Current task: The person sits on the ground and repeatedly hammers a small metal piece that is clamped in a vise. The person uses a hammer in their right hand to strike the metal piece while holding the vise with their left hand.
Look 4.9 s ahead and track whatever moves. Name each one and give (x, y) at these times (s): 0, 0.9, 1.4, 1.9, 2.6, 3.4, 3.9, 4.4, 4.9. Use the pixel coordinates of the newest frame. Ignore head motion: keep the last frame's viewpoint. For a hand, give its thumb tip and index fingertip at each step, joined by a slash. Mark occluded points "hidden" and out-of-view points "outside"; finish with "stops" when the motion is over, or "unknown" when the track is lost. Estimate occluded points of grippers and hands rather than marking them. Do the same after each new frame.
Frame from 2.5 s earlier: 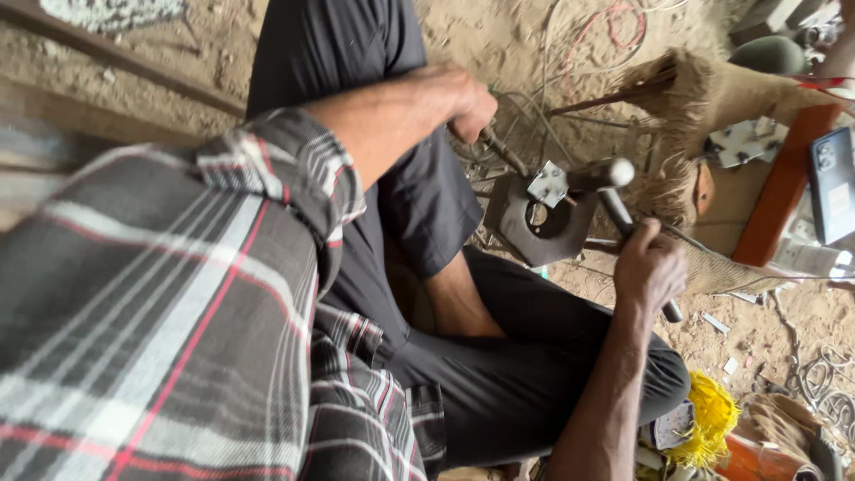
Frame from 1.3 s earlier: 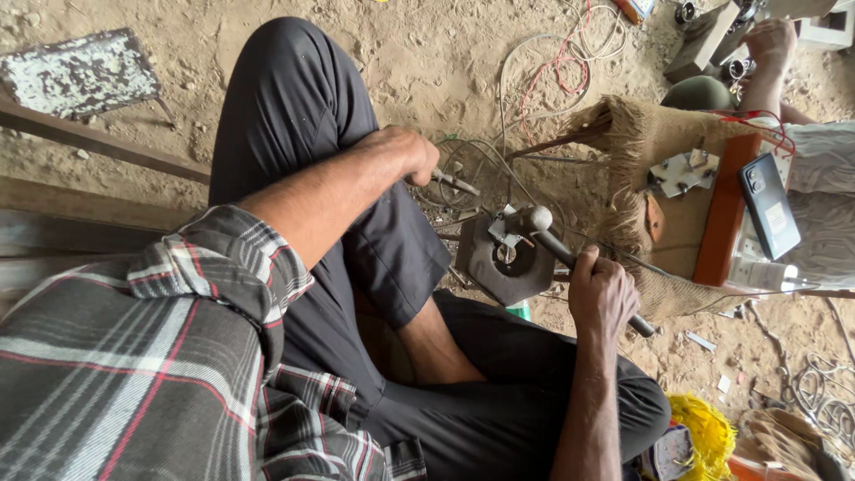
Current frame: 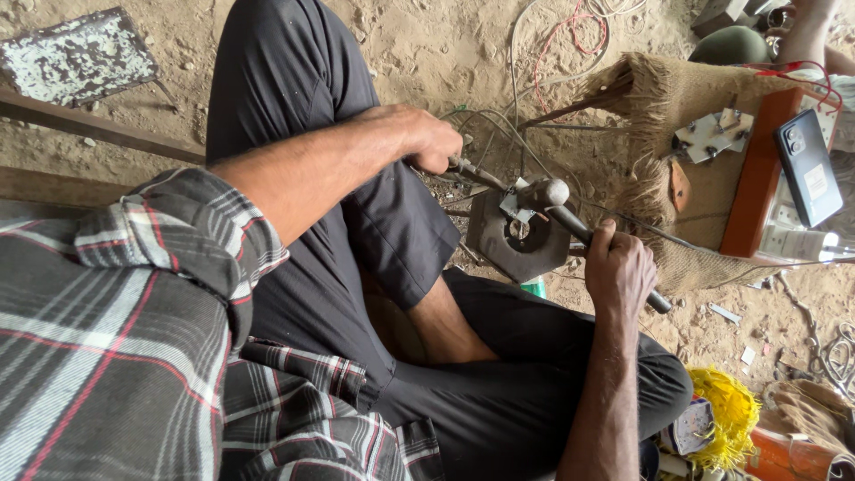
ball-peen hammer: (572, 223) (591, 225) (593, 228) (598, 228) (617, 219) (617, 215) (571, 212) (561, 218) (598, 216)
metal pliers: (464, 167) (472, 148) (472, 159) (466, 156) (465, 159) (467, 163) (457, 158) (461, 161) (464, 159)
small square metal plate with pins: (517, 203) (531, 186) (525, 197) (520, 193) (520, 196) (522, 198) (513, 195) (515, 201) (520, 194)
left hand: (433, 163)/(437, 166) (437, 145)/(441, 146) (432, 152)/(434, 158) (430, 152)/(433, 150) (426, 153)/(427, 156) (429, 157)/(430, 157) stops
right hand: (611, 221)/(597, 257) (628, 230)/(612, 267) (631, 227)/(616, 263) (634, 224)/(613, 258) (646, 225)/(615, 248) (645, 223)/(609, 251) (612, 218)/(595, 253) (597, 211)/(584, 251) (634, 216)/(607, 249)

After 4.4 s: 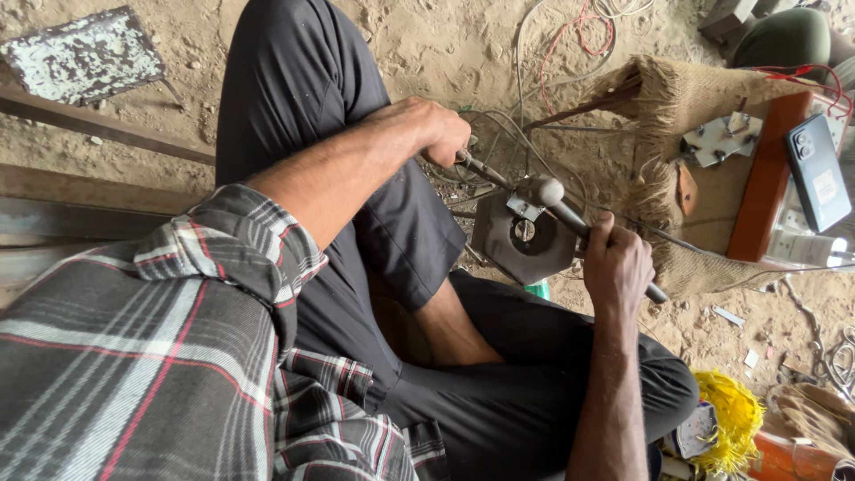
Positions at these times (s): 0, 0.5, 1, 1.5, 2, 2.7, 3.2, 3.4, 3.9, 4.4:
ball-peen hammer: (572, 220) (609, 219) (584, 229) (590, 224) (610, 210) (599, 194) (572, 214) (565, 222) (602, 205) (602, 203)
right hand: (609, 214)/(595, 254) (646, 219)/(618, 252) (625, 223)/(614, 259) (630, 221)/(614, 259) (649, 209)/(623, 248) (607, 208)/(608, 243) (574, 220)/(591, 240) (568, 226)/(589, 248) (610, 208)/(620, 255) (603, 216)/(607, 253)

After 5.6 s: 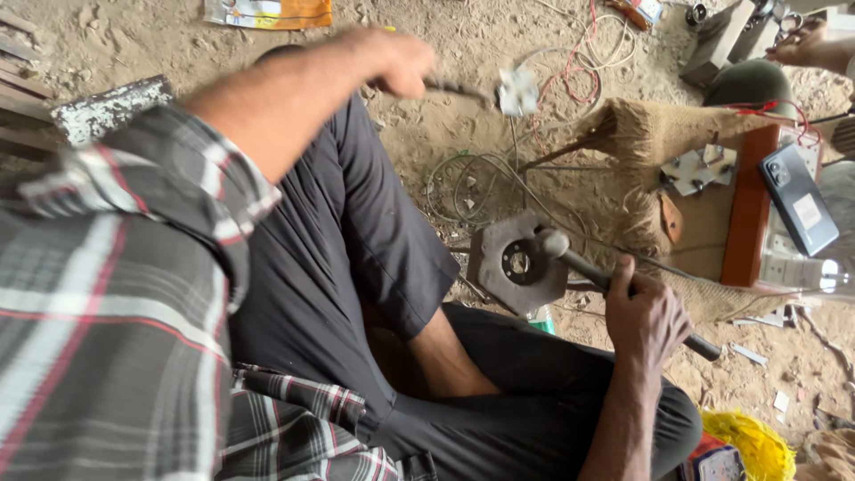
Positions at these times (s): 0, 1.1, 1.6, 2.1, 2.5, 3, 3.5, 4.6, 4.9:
ball-peen hammer: (593, 273) (581, 287) (580, 287) (579, 278) (586, 283) (587, 283) (582, 281) (579, 274) (623, 249)
metal pliers: (441, 86) hidden (479, 67) (622, 134) (635, 183) (641, 159) (623, 176) (492, 145) (477, 164)
small square metal plate with pins: (684, 174) (684, 174) (684, 174) (684, 174) (684, 174) (684, 174) (698, 170) (558, 165) (534, 198)
left hand: (404, 90)/(395, 89) (311, 134)/(307, 136) (464, 100)/(461, 102) (619, 146)/(611, 150) (623, 191)/(617, 199) (632, 172)/(624, 177) (600, 191)/(611, 162) (475, 166)/(462, 162) (459, 182)/(456, 168)
right hand: (625, 259)/(621, 291) (598, 266)/(610, 293) (593, 274)/(598, 288) (598, 273)/(602, 292) (601, 276)/(605, 297) (603, 277)/(605, 296) (599, 278)/(600, 297) (607, 263)/(613, 297) (665, 257)/(647, 290)

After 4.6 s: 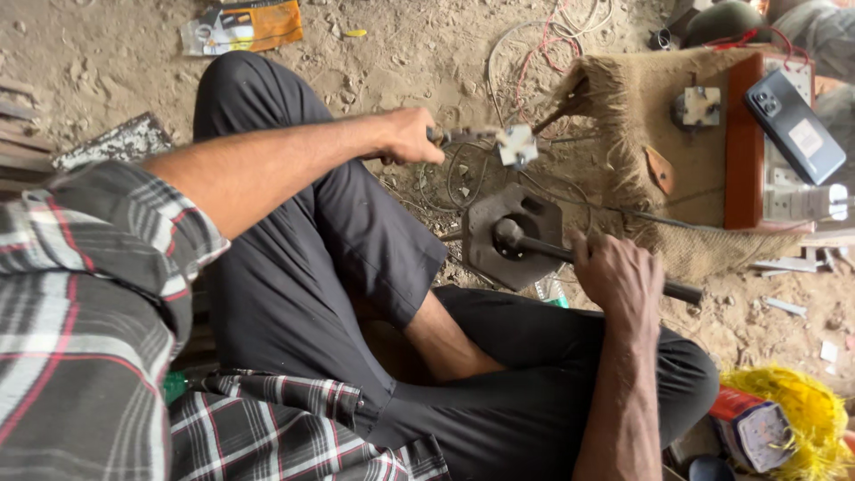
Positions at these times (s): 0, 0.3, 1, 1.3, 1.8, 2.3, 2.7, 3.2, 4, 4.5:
ball-peen hammer: (558, 253) (598, 219) (583, 216) (559, 225) (578, 209) (565, 228) (539, 207) (528, 211) (566, 217) (583, 213)
metal pliers: (446, 138) (439, 159) (447, 171) (447, 169) (445, 166) (450, 169) (439, 167) (447, 161) stops
small square metal plate with pins: (517, 146) (499, 182) (495, 204) (490, 205) (491, 200) (494, 202) (486, 203) (490, 202) (493, 194) (497, 188)
left hand: (434, 162)/(420, 161) (423, 180)/(420, 168) (421, 183)/(427, 177) (415, 177)/(427, 169) (414, 174)/(426, 162) (414, 175)/(424, 166) (413, 175)/(421, 169) (422, 172)/(429, 161) (413, 168)/(428, 154) (408, 165)/(420, 152)
right hand: (583, 236)/(597, 271) (640, 220)/(630, 258) (616, 210)/(603, 249) (594, 213)/(591, 251) (606, 208)/(591, 241) (592, 217)/(591, 251) (580, 199)/(574, 234) (566, 197)/(560, 234) (587, 201)/(579, 230) (603, 201)/(587, 222)

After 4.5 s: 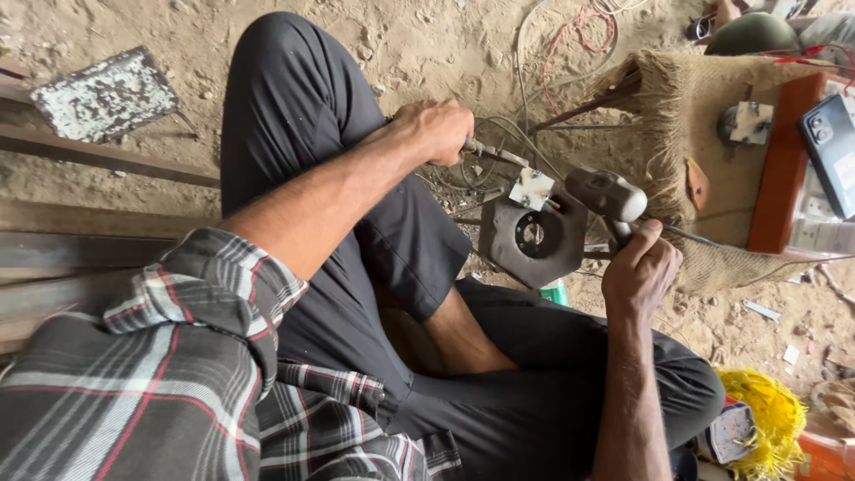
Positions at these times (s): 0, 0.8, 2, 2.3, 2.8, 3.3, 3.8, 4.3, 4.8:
ball-peen hammer: (619, 227) (614, 217) (573, 221) (578, 223) (571, 228) stops
metal pliers: (480, 148) (470, 164) (460, 157) (462, 167) (485, 168) (470, 183) (463, 187) (466, 185) (469, 182)
small square metal plate with pins: (532, 188) (532, 201) (532, 213) (532, 213) (532, 213) (532, 213) (516, 187) stops
left hand: (438, 150)/(451, 136) (431, 162)/(436, 160) (422, 154)/(432, 157) (425, 163)/(441, 159) (443, 154)/(449, 149) (433, 192)/(431, 178) (435, 186)/(433, 178) (454, 201)/(446, 187) (442, 177)/(440, 173)
right hand: (645, 220)/(619, 236) (649, 211)/(626, 248) (604, 209)/(599, 247) (607, 215)/(597, 253) (602, 220)/(595, 258) (609, 216)/(606, 255) (602, 217)/(597, 257) stops

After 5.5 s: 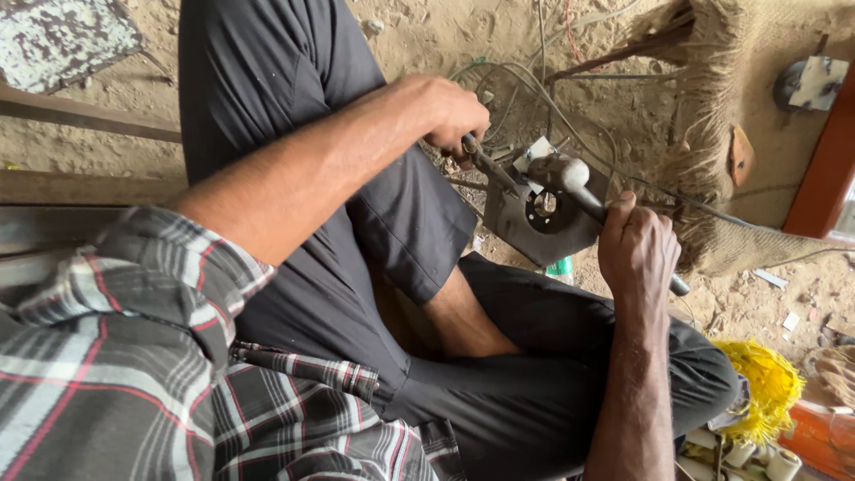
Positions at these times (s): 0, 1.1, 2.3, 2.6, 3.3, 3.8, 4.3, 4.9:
ball-peen hammer: (592, 206) (591, 204) (601, 204) (607, 200) (616, 194) (618, 197) (609, 191) (589, 188)
metal pliers: (476, 151) (478, 158) (477, 170) (477, 170) (482, 162) (483, 146) (480, 145) (477, 149)
small square metal plate with pins: (534, 162) (529, 163) (529, 186) (530, 184) (536, 175) (535, 151) (533, 150) (530, 156)
left hand: (454, 155)/(456, 151) (447, 147)/(446, 141) (445, 158)/(454, 154) (445, 160)/(446, 152) (446, 149)/(450, 142) (441, 138)/(441, 130) (445, 141)/(446, 129) (446, 147)/(443, 139)
right hand: (629, 195)/(623, 242) (633, 195)/(622, 238) (636, 190)/(613, 233) (649, 193)/(624, 240) (646, 195)/(625, 231) (652, 192)/(627, 228) (641, 193)/(625, 230) (633, 195)/(615, 235)

